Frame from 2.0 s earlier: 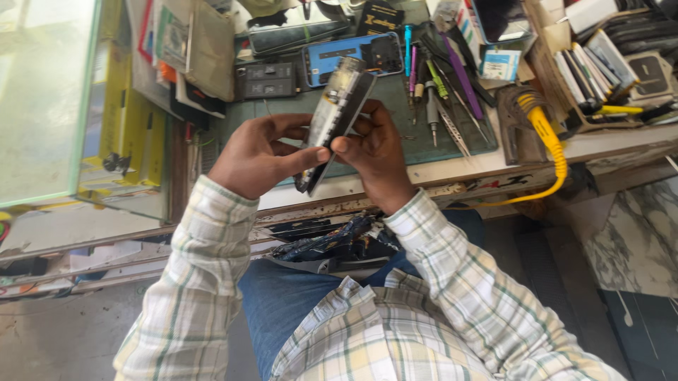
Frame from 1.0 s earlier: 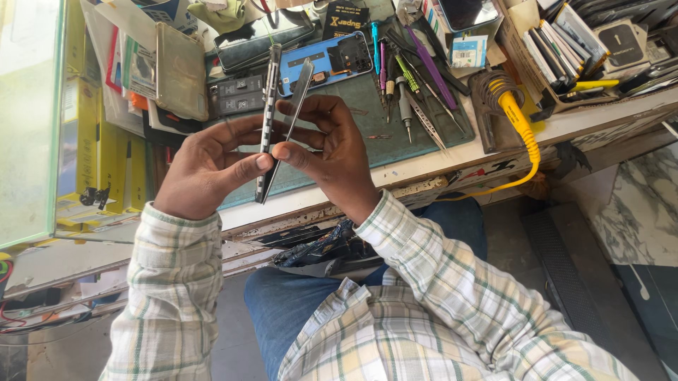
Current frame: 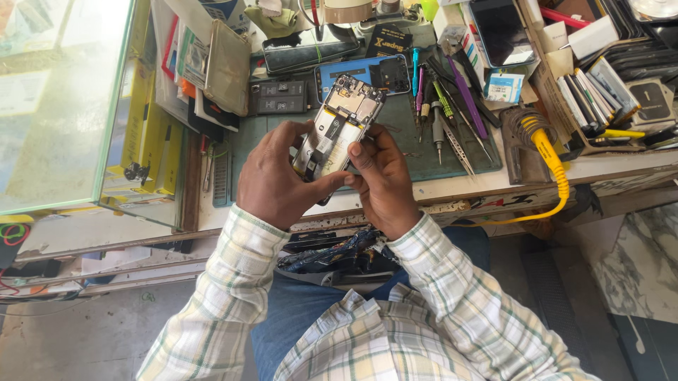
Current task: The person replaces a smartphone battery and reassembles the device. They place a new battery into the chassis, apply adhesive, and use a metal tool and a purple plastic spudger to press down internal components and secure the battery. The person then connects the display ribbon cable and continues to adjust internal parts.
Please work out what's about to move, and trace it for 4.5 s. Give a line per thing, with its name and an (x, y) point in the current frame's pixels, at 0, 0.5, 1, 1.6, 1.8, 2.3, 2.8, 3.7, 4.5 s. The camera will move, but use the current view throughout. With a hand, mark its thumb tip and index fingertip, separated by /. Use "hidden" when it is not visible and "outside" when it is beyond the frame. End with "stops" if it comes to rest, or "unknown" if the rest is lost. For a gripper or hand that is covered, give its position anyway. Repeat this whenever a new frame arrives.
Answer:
open smartphone chassis with battery: (337, 132) (339, 193) (360, 275) (339, 269) (335, 268) (347, 292) (351, 291) (356, 293) (357, 292)
left hand: (345, 181)/(307, 136) (314, 164)/(326, 166) (342, 243)/(350, 238) (307, 251)/(314, 240) (292, 258)/(302, 248) (322, 311)/(324, 292) (328, 311)/(329, 292) stops
right hand: (358, 146)/(355, 125) (362, 185)/(346, 174) (372, 234)/(357, 241) (378, 276)/(370, 277) (377, 300)/(369, 273) (387, 287)/(379, 271) (387, 274)/(379, 265) (398, 278)/(395, 277) (399, 276)/(389, 263)

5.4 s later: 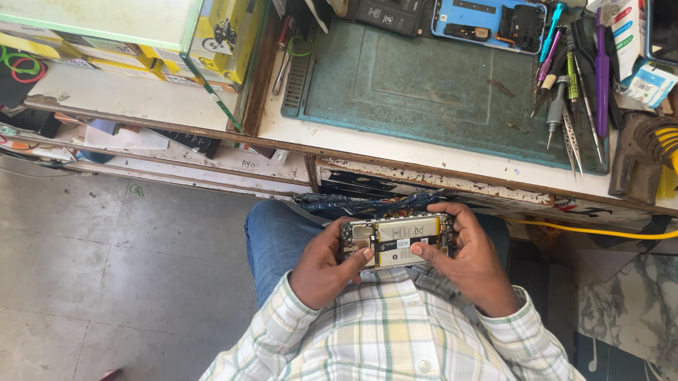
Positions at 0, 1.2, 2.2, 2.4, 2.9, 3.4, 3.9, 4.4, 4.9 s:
open smartphone chassis with battery: (397, 240) (391, 239) (380, 237) (381, 236) (383, 241) (381, 259) (389, 259) (391, 253) (385, 235)
left hand: (370, 251)/(370, 232) (362, 247)/(365, 235) (353, 238)/(353, 222) (353, 237)/(354, 221) (355, 240)/(358, 219) (369, 258)/(367, 240) (376, 259)/(367, 242) (371, 248)/(372, 227) (363, 219)/(364, 216)
right hand: (414, 250)/(428, 210) (416, 248)/(424, 213) (431, 237)/(417, 223) (433, 237)/(419, 224) (424, 241)/(415, 223) (374, 252)/(377, 230) (379, 251)/(390, 243) (408, 250)/(407, 244) (422, 248)/(409, 240)

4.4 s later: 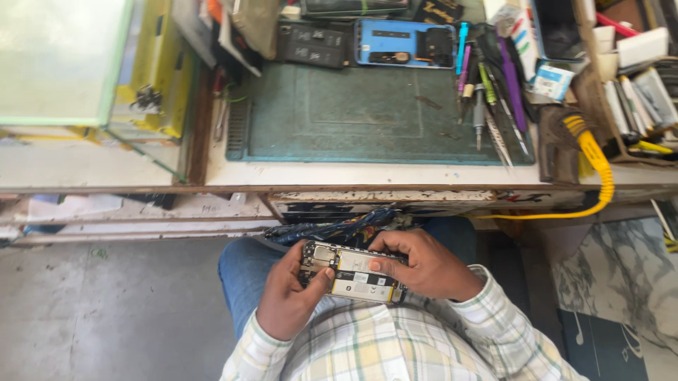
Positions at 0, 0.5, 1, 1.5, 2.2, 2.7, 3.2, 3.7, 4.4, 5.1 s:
open smartphone chassis with battery: (353, 272) (345, 256) (329, 257) (322, 280) (310, 285) (307, 284) (322, 290) (321, 293) (312, 286) (279, 260)
green rubber band: (233, 97) (233, 97) (233, 97) (233, 97) (266, 149) (293, 191) (306, 204) (318, 216) (326, 238) (293, 253)
left hand: (333, 271)/(332, 251) (320, 245)/(322, 241) (314, 243)/(326, 223) (306, 256)/(316, 227) (308, 261)/(318, 234) (300, 259)/(292, 208) (309, 257)/(331, 237) (311, 259)/(333, 245) (302, 252)/(319, 236) (256, 231)/(271, 217)
right hand: (367, 266)/(368, 260) (379, 262)/(369, 256) (364, 267)/(353, 269) (413, 240)/(407, 222) (225, 91)/(228, 89) (302, 188)/(306, 183) (334, 221)/(331, 216) (340, 214)/(328, 218) (349, 250)/(339, 253) (339, 309)/(333, 307)

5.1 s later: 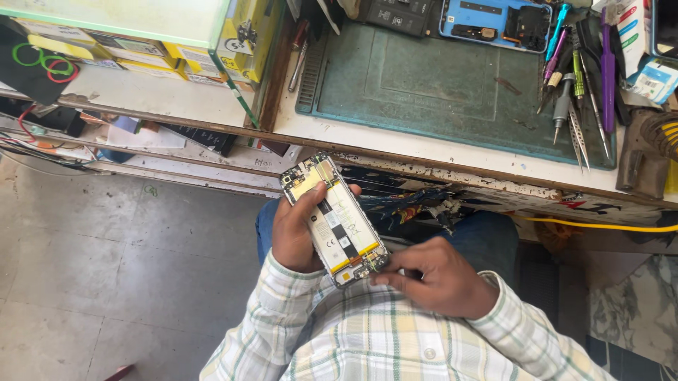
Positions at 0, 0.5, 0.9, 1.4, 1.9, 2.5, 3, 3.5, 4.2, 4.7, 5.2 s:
green rubber band: (347, 217) (347, 215) (345, 214) (344, 207) (345, 205) (338, 205) (337, 205) (341, 207) (347, 209) (350, 212) (341, 217)
left hand: (317, 187)/(333, 176) (314, 188)/(330, 177) (314, 190)/(324, 181) (316, 193)/(321, 180) (316, 195)/(324, 182) (310, 191)/(320, 182) (305, 190)/(318, 180) (309, 193)/(320, 182) (331, 199)/(336, 182) (311, 200)/(329, 186) (290, 216)/(311, 216)
right hand: (385, 280)/(378, 277) (385, 261)/(378, 257) (386, 265)/(379, 216) (383, 251)/(372, 228) (384, 256)/(373, 220) (394, 235)/(375, 242) (392, 241)/(370, 242) (394, 235)/(373, 221) (386, 241)/(370, 234) (392, 237)/(377, 230) (395, 212)/(379, 210)

